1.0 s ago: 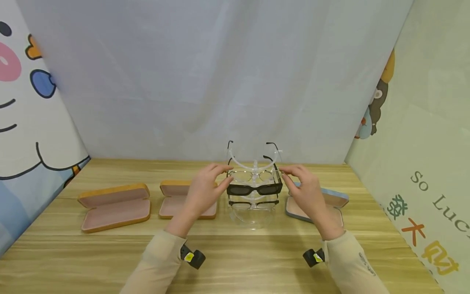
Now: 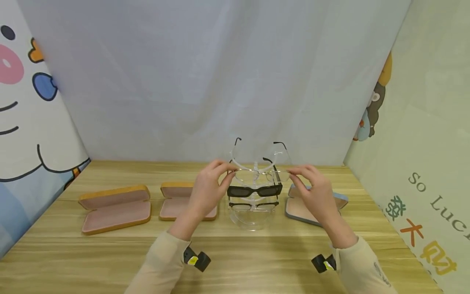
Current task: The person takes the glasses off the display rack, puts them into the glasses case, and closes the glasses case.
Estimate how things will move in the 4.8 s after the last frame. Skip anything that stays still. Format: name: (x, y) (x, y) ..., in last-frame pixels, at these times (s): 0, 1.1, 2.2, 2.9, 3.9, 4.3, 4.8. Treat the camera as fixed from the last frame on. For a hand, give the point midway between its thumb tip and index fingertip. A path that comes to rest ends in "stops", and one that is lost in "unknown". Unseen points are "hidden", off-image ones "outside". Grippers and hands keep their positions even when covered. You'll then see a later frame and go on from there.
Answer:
thin silver wire-frame glasses: (263, 172) (271, 178) (290, 190) (311, 207) (318, 214) stops
left hand: (234, 170) (240, 175) (264, 188) (284, 201) (290, 205) stops
right hand: (283, 173) (293, 178) (313, 188) (326, 199) (329, 207) (330, 204) (327, 209)

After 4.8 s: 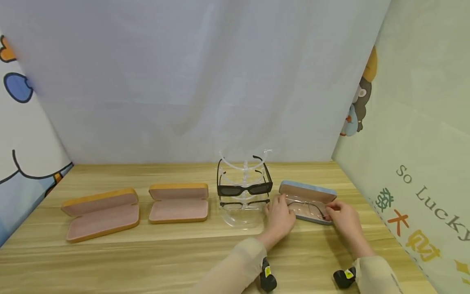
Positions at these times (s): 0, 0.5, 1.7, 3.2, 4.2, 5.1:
left hand: (282, 198) (284, 202) (285, 192) (284, 202) (248, 208) (221, 184)
right hand: (319, 204) (319, 205) (321, 193) (320, 202) (282, 189) (262, 183)

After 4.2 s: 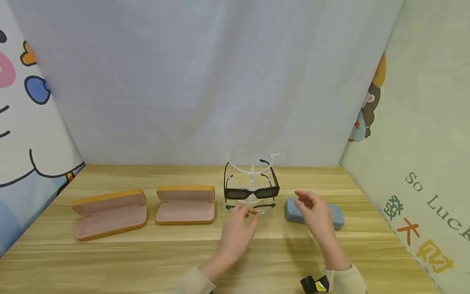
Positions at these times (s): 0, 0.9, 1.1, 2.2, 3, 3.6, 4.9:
black sunglasses: (252, 193) (252, 193) (252, 193) (252, 181) (257, 174) (256, 175) (252, 176)
left hand: (254, 211) (227, 187) (225, 187) (221, 170) (216, 164) stops
right hand: (288, 193) (268, 187) (269, 187) (274, 175) (284, 171) (285, 169) (278, 169)

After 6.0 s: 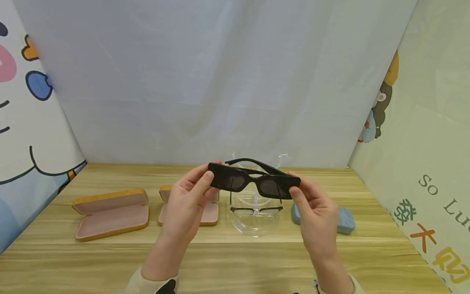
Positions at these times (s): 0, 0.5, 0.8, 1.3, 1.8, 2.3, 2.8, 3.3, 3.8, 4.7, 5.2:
black sunglasses: (254, 180) (250, 182) (241, 182) (220, 190) (203, 191) (188, 194) (185, 197) (185, 204) (189, 206) (190, 209) (187, 216)
orange glasses case: (207, 210) (207, 210) (207, 210) (207, 210) (207, 210) (207, 210) (207, 210) (207, 210) (207, 210) (207, 210) (181, 215)
left hand: (214, 168) (214, 169) (207, 169) (189, 179) (172, 186) (160, 188) (159, 191) (163, 198) stops
right hand: (284, 179) (277, 181) (267, 182) (248, 188) (231, 190) (216, 194) (209, 199) (205, 208) (206, 212) (205, 213) (208, 208)

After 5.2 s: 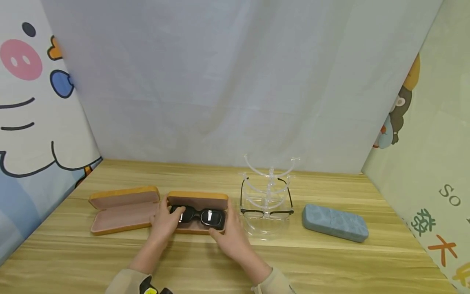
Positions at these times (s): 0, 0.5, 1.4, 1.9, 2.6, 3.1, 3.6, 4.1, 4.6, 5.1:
orange glasses case: (197, 213) (197, 215) (192, 221) stops
left hand: (175, 197) (175, 196) (174, 205) (174, 206) (174, 212) (178, 206) (216, 203) (241, 201) (243, 203) (240, 199)
right hand: (219, 208) (219, 209) (219, 207) (220, 209) (219, 216) (224, 212) (268, 208) (285, 205) stops

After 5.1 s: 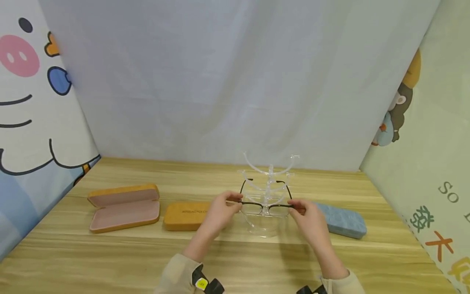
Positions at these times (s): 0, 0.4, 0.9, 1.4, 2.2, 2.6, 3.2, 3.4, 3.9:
black half-rim glasses: (265, 207) (264, 203) (262, 199) (263, 198) (258, 197) (253, 198) (233, 203) (222, 207) (185, 206)
left hand: (239, 197) (237, 190) (233, 184) (232, 182) (226, 182) (224, 181) (208, 185) (197, 188) (162, 193)
right hand: (282, 201) (283, 199) (282, 196) (285, 196) (282, 193) (275, 196) (254, 206) (243, 208) (210, 205)

